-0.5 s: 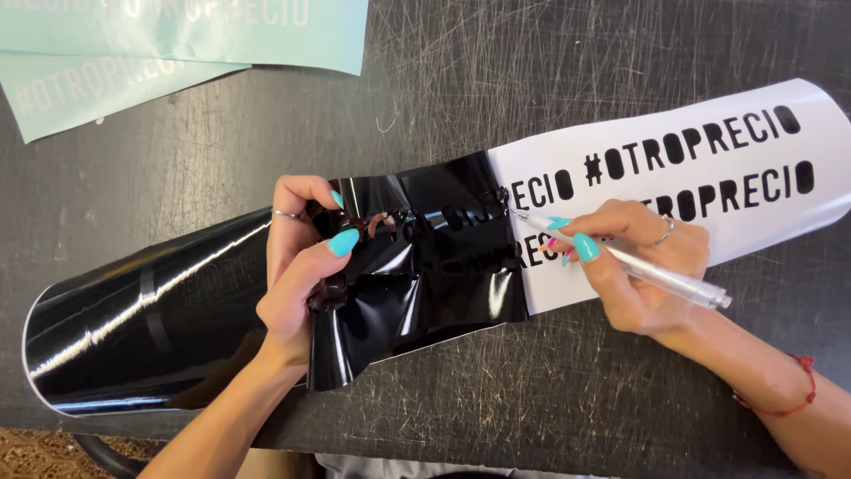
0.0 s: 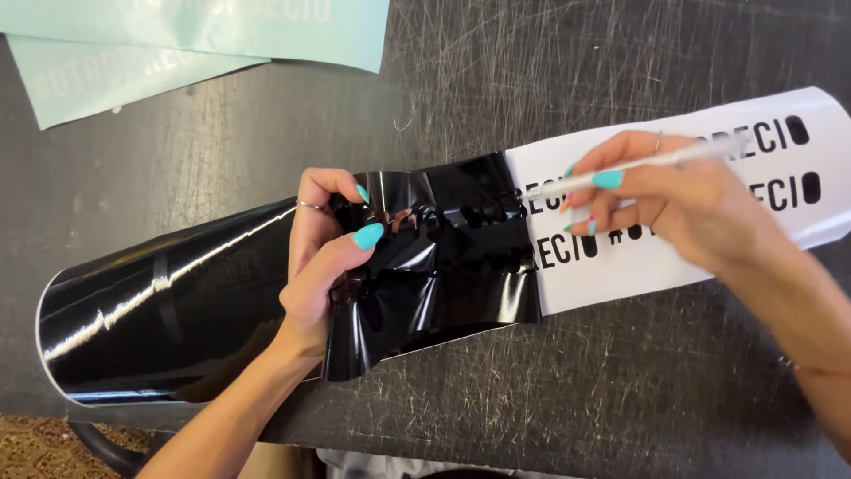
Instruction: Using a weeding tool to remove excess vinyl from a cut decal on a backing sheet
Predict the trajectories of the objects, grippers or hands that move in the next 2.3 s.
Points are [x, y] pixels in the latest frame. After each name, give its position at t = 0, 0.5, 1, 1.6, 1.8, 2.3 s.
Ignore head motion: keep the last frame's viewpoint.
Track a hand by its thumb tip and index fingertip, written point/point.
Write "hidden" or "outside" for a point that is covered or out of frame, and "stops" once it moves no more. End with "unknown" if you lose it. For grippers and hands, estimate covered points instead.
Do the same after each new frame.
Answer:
white pen-style weeding tool: [636, 169] [639, 142] [635, 143] [619, 134] stops
glossy black excess vinyl: [425, 263] [414, 239] [410, 229] [403, 226] [401, 225] [408, 230]
left hand: [372, 238]/[357, 208] [371, 225]/[372, 193] [361, 231]/[372, 196] [361, 239]/[379, 207] [363, 239]/[381, 208] [360, 241]/[385, 215]
right hand: [609, 186]/[581, 182] [609, 153]/[593, 161] [599, 156]/[585, 168] [585, 148]/[573, 183] [583, 145]/[580, 191] [580, 143]/[570, 169]

